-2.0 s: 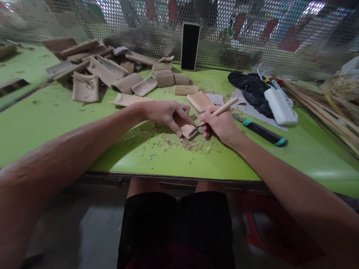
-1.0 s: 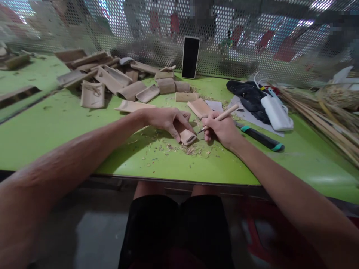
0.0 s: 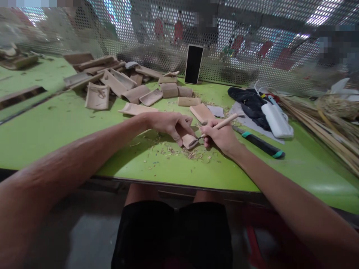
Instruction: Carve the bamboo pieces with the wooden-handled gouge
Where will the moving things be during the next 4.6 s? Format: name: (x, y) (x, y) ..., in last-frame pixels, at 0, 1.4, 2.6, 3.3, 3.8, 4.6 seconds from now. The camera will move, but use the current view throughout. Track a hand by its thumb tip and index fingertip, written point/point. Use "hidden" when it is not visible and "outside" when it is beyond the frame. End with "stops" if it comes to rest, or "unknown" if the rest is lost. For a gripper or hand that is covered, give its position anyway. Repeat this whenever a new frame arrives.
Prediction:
wooden-handled gouge: (218, 126) (219, 128) (209, 130) (206, 127) (204, 125) (209, 125)
right hand: (197, 127)/(209, 134) (200, 129)/(210, 135) (188, 131)/(200, 139) (188, 130)/(199, 137) (188, 129)/(200, 135) (194, 128)/(202, 135)

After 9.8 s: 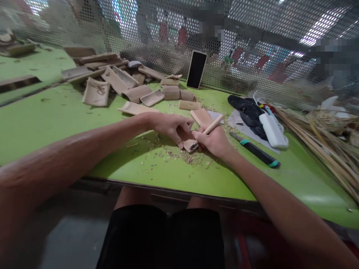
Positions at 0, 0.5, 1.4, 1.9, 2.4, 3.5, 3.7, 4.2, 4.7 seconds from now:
wooden-handled gouge: (207, 132) (207, 133) (207, 135) (208, 134) (216, 126) (210, 132) (208, 134) (207, 131) (209, 129)
left hand: (184, 148)/(186, 144) (184, 149)/(191, 144) (186, 150)/(191, 145) (186, 150)/(192, 143) (184, 150)/(195, 144) (183, 149)/(191, 138) (183, 149)/(189, 138) stops
right hand: (191, 134)/(200, 141) (193, 134)/(201, 143) (194, 134)/(196, 140) (194, 133)/(197, 141) (201, 124)/(205, 134) (193, 130)/(197, 139) (192, 130)/(195, 140) (195, 131)/(197, 139) (200, 128)/(202, 136)

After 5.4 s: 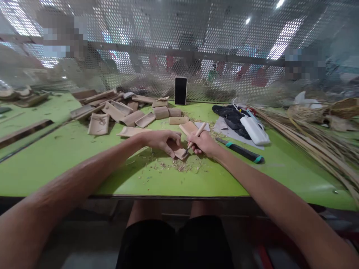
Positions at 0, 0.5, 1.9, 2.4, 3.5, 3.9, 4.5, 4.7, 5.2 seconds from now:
wooden-handled gouge: (196, 137) (201, 134) (194, 141) (197, 137) (192, 143) (191, 142) (190, 143) (189, 143) (195, 142)
right hand: (186, 138)/(189, 144) (190, 134)/(196, 139) (182, 141)/(188, 147) (185, 136)/(191, 143) (176, 145)/(184, 151) (179, 143)/(186, 149) (174, 143)/(183, 150) (174, 145)/(183, 151) (181, 146)/(187, 152)

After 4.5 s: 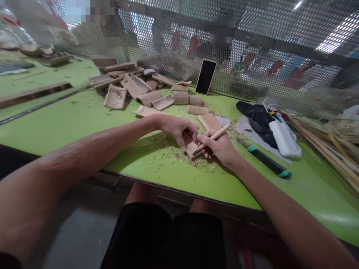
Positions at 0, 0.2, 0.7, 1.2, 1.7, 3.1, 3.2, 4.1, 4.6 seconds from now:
wooden-handled gouge: (211, 139) (211, 139) (218, 139) (213, 141) (214, 140) (218, 144) (219, 142) (218, 142) (216, 144)
right hand: (195, 136)/(201, 145) (195, 137)/(201, 146) (201, 140)/(205, 148) (198, 140)/(204, 148) (198, 139)/(206, 148) (205, 148)/(206, 149) stops

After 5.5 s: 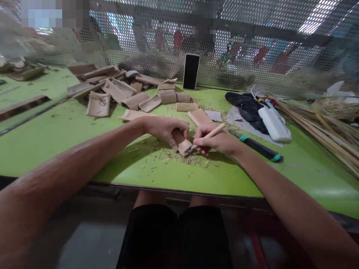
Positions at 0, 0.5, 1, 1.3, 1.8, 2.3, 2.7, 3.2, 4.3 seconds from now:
wooden-handled gouge: (206, 137) (207, 138) (208, 134) (205, 133) (206, 133) (204, 136) (200, 131) (199, 131) (208, 126)
right hand: (194, 143)/(202, 143) (195, 142)/(203, 143) (192, 137)/(200, 141) (187, 131)/(194, 141) (189, 137)/(195, 140) (193, 148)/(192, 145) (189, 137)/(195, 141) (187, 139)/(195, 142) (195, 131)/(204, 134)

